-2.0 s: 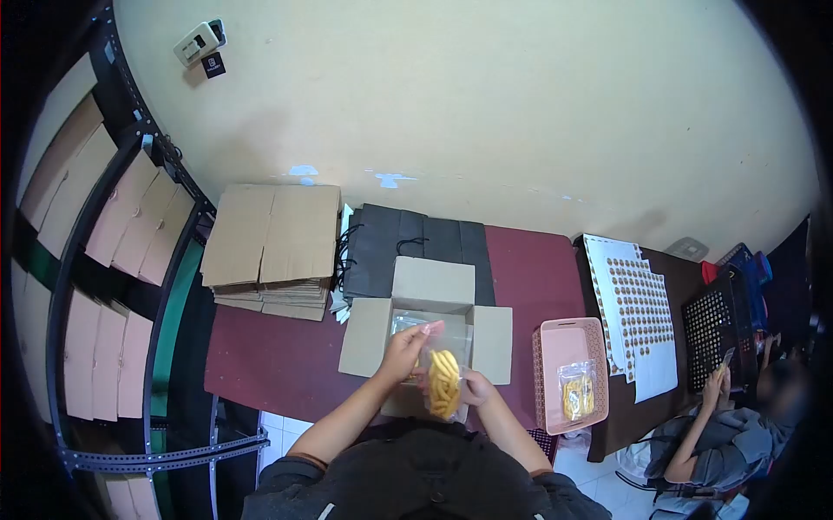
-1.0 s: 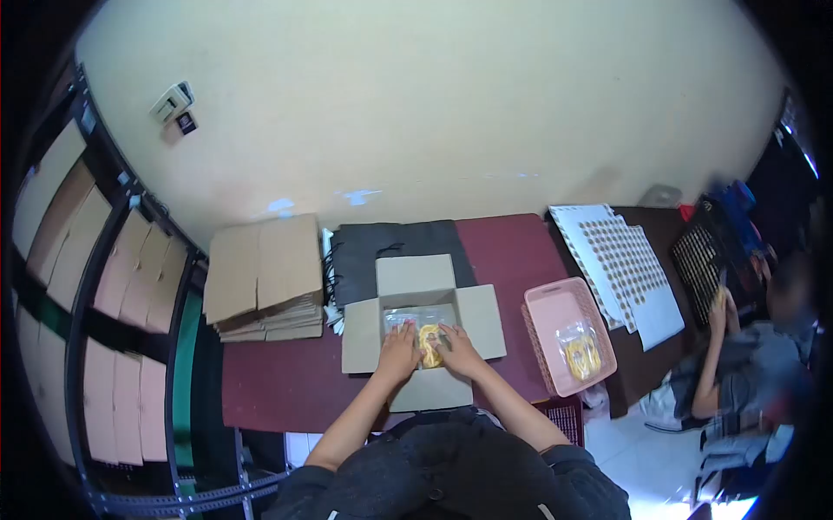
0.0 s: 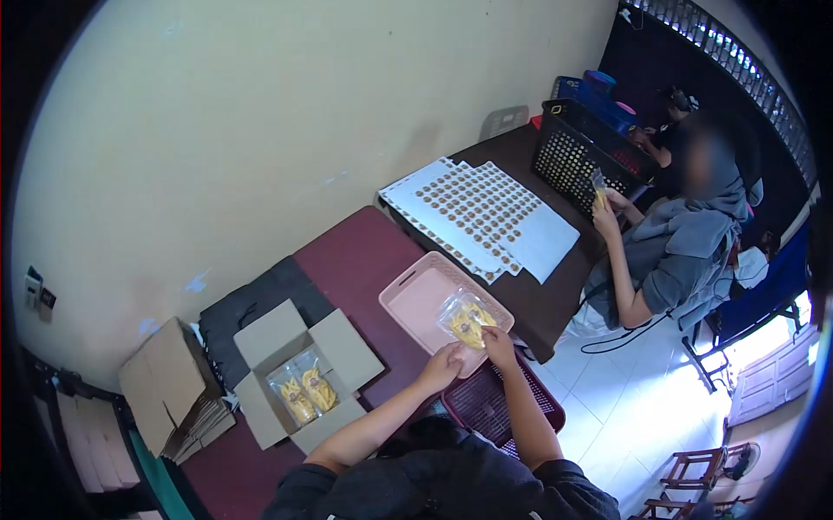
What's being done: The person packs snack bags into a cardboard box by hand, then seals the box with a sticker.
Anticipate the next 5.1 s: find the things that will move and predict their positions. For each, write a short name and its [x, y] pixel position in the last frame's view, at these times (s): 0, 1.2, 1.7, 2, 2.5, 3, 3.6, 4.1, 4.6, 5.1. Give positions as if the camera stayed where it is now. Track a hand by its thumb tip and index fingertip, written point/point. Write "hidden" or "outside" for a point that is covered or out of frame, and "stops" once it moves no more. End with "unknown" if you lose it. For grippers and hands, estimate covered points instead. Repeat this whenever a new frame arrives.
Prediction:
clear zip bag of yellow snacks: [463, 324] [371, 341] [313, 395] [300, 419] [279, 436] [287, 427] [279, 418] [283, 434] [277, 415] [304, 430]
left hand: [457, 361]/[460, 344] [361, 342]/[362, 337] [297, 407]/[288, 384] [308, 439]/[283, 406] [278, 455]/[264, 425] [295, 446]/[272, 419] [279, 421]/[266, 401] [253, 418]/[267, 406] [282, 418]/[270, 398] [275, 426]/[278, 412]
right hand: [482, 334]/[482, 329] [383, 334]/[373, 336] [317, 397]/[316, 399] [294, 437]/[295, 419] [272, 451]/[272, 441] [279, 440]/[270, 423] [275, 401]/[276, 401] [279, 404]/[277, 409] [281, 398]/[274, 384] [296, 395]/[296, 400]

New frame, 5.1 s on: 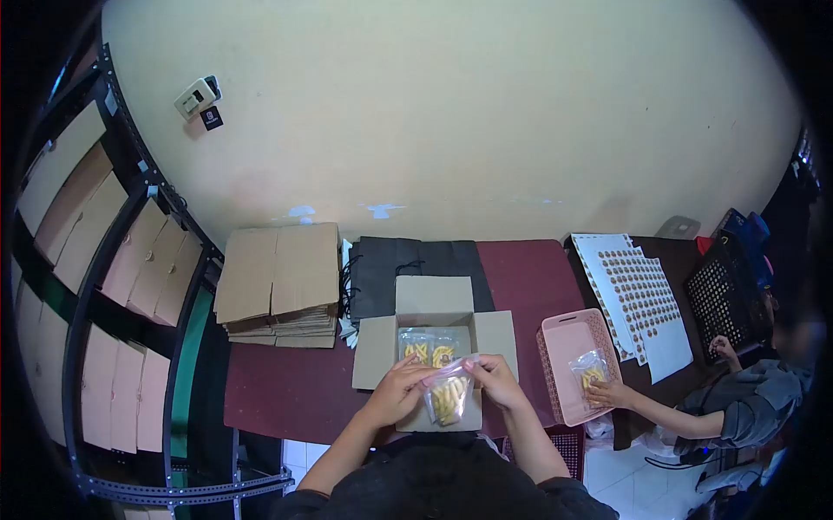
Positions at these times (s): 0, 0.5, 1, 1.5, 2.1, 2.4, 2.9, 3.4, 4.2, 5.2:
clear zip bag of yellow snacks: [446, 395] [452, 387] [447, 357] [437, 364] [438, 363] [438, 363] [438, 363] [438, 363] [438, 363] hidden
clear zip bag of yellow snacks: [590, 377] [590, 377] [590, 377] [590, 377] [590, 377] [590, 377] [590, 377] [589, 375] [528, 351] [429, 361]
left hand: [431, 379]/[439, 367] [426, 365]/[433, 360] [444, 388]/[447, 364] [439, 384]/[437, 358] [453, 389]/[454, 367] [486, 404]/[490, 385] [562, 403]/[569, 394] [583, 386]/[559, 377] [527, 349]/[523, 343] [431, 370]/[423, 341]
right hand: [465, 362]/[454, 365] [464, 401]/[451, 392] [453, 367]/[457, 344] [449, 373]/[452, 358] [488, 387]/[497, 368] [531, 392]/[542, 377] [580, 407]/[593, 393] [587, 389]/[601, 379] [536, 353]/[529, 349] [441, 351]/[438, 353]

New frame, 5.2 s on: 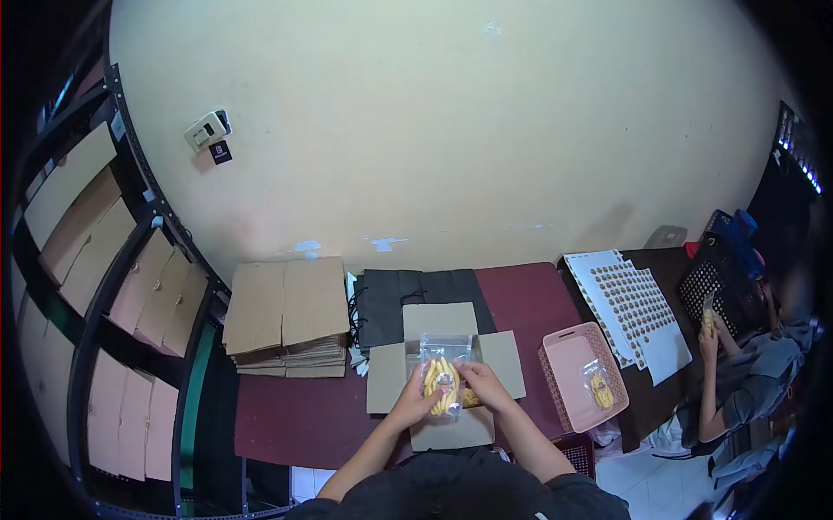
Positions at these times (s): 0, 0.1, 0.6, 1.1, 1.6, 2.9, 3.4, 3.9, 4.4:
clear zip bag of yellow snacks: [442, 380] [443, 382] [446, 377] [450, 382] [449, 385] [453, 394] [443, 387] [439, 402] [448, 408]
left hand: [444, 388]/[435, 362] [451, 392]/[438, 363] [455, 391]/[445, 360] [451, 389]/[434, 355] [455, 397]/[447, 362] [430, 380]/[431, 363] [436, 388]/[434, 364] [425, 383]/[426, 380] [428, 387]/[440, 382]
right hand: [453, 369]/[449, 372] [452, 369]/[449, 370] [453, 375]/[455, 367] [456, 375]/[458, 350] [459, 376]/[459, 359] [463, 378]/[448, 378] [442, 379]/[441, 356] [440, 376]/[434, 374] [464, 375]/[447, 377]

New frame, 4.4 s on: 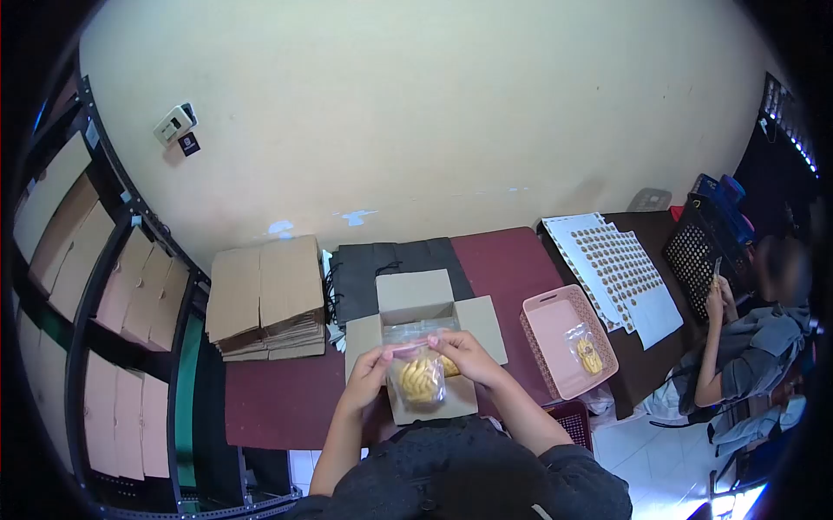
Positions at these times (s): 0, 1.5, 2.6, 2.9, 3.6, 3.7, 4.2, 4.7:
clear zip bag of yellow snacks: [418, 376] [423, 357] [417, 334] [418, 333] [409, 334] stops
left hand: [394, 354]/[408, 349] [423, 354]/[409, 330] [391, 331]/[380, 312] [418, 352]/[418, 337] [421, 361]/[418, 338] [432, 361]/[430, 338] [513, 363]/[519, 345] [581, 371]/[576, 361]
right hand: [431, 341]/[416, 344] [424, 351]/[418, 339] [445, 333]/[442, 336] [441, 353]/[446, 357] [433, 359]/[432, 345] [442, 358]/[438, 347] [545, 347]/[546, 336] [590, 371]/[595, 359]

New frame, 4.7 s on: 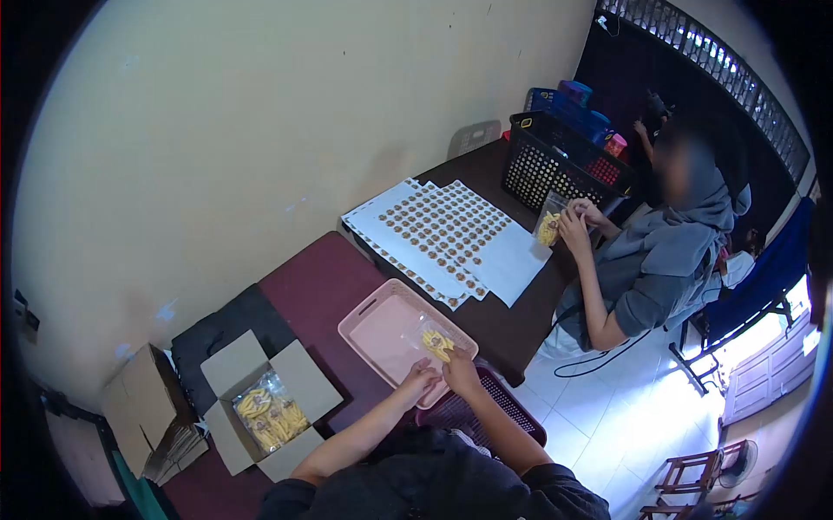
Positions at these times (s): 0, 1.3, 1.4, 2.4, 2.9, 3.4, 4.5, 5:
clear zip bag of yellow snacks: [436, 342] [353, 373] [344, 379] [261, 440] [242, 431] [244, 430] [250, 435] [246, 437]
left hand: [433, 372]/[426, 359] [345, 373]/[348, 369] [335, 380]/[339, 377] [238, 454]/[242, 438] [219, 437]/[221, 424] [229, 434]/[227, 423] [250, 448]/[237, 426] [247, 454]/[227, 430]
right hand: [445, 365]/[446, 350] [363, 366]/[353, 367] [354, 372]/[344, 371] [254, 444]/[253, 445] [231, 429]/[233, 432] [233, 430]/[235, 433] [232, 432]/[234, 436] [229, 438]/[235, 443]

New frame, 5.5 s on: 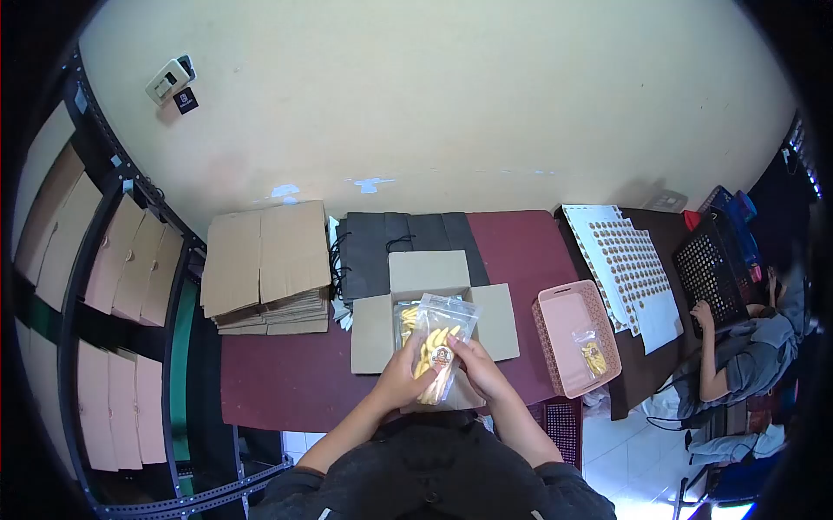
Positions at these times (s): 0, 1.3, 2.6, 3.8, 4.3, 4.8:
clear zip bag of yellow snacks: [437, 351] [479, 317] [430, 347] [427, 368] [446, 348] [437, 319]
left hand: [440, 364]/[430, 335] [412, 323]/[414, 303] [416, 346]/[416, 345] [394, 321]/[417, 320] [443, 355]/[437, 332] [412, 322]/[404, 300]
right hand: [447, 342]/[436, 339] [509, 315]/[507, 292] [444, 323]/[433, 328] [418, 365]/[419, 345] [453, 327]/[455, 327] [476, 328]/[473, 329]

